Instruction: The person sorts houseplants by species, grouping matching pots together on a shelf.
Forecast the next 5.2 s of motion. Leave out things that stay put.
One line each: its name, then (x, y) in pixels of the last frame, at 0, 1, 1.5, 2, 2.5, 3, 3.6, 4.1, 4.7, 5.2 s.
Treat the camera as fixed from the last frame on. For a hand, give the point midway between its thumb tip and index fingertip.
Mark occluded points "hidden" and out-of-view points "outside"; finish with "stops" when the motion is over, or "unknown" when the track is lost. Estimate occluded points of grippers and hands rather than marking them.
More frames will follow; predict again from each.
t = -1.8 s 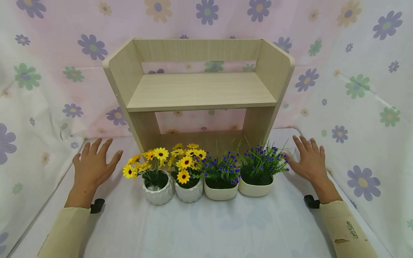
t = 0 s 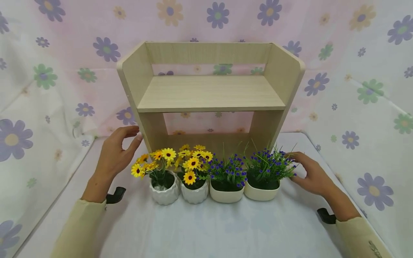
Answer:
purple flowers in cream oval pot: (263, 179) (263, 179) (264, 180) (266, 177) (271, 169) (274, 158) (270, 142) (267, 114) (260, 74) (255, 67)
right hand: (283, 164) (265, 178) (263, 178) (265, 177) (271, 171) (275, 159) (273, 147) (271, 122) (264, 80) (261, 71)

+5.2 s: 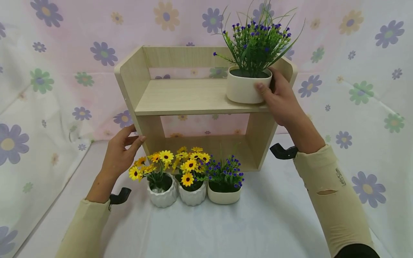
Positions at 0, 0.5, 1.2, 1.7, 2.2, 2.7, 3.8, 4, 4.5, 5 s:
right hand: (256, 74) (255, 71) (259, 73) (259, 80) (267, 101) (267, 129) (242, 164) (238, 172) (229, 184) (226, 184)

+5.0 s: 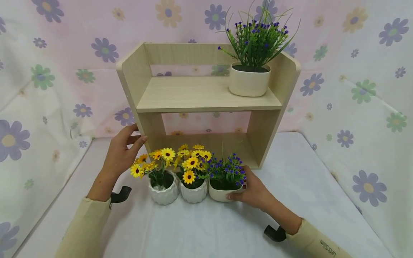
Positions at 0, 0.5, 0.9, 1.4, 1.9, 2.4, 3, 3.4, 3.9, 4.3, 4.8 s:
purple flowers in cream oval pot: (226, 180) (226, 180) (229, 176) (232, 165) (230, 143) (219, 105) (199, 68) (182, 61) (178, 63) stops
right hand: (227, 182) (227, 181) (231, 172) (237, 162) (231, 144) (223, 110) (208, 74) (189, 67) (184, 69) stops

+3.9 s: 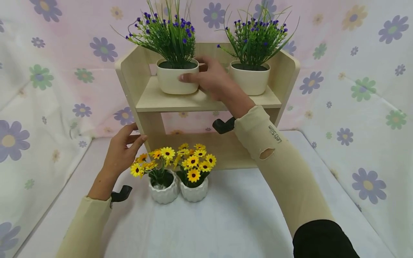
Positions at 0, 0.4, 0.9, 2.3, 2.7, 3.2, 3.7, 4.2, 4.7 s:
right hand: (182, 68) (180, 68) (180, 69) (204, 100) (212, 122) (212, 147) (212, 167) (206, 178) (196, 180)

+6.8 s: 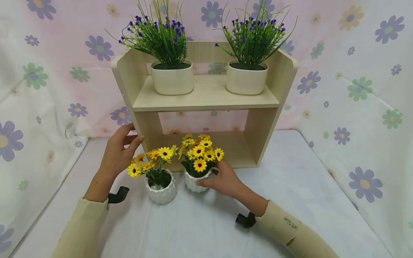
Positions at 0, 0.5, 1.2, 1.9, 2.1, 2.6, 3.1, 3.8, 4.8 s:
yellow daisies in round white pot: (198, 168) (208, 153) (220, 140) (230, 137) (232, 137) stops
right hand: (195, 168) (206, 154) (218, 142) (228, 138) (229, 137) (232, 138) (232, 138) (230, 145) (184, 171)

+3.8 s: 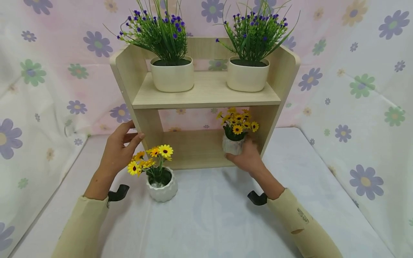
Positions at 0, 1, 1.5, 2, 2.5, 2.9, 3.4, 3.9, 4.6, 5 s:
yellow daisies in round white pot: (159, 176) (159, 176) (159, 176) (159, 175) (161, 174) (167, 164) (174, 152) (178, 143) (180, 138) (180, 138)
right hand: (230, 143) (184, 169) (163, 176) (157, 179) (158, 178) (165, 168) (172, 155) (176, 145) (177, 139) (177, 140)

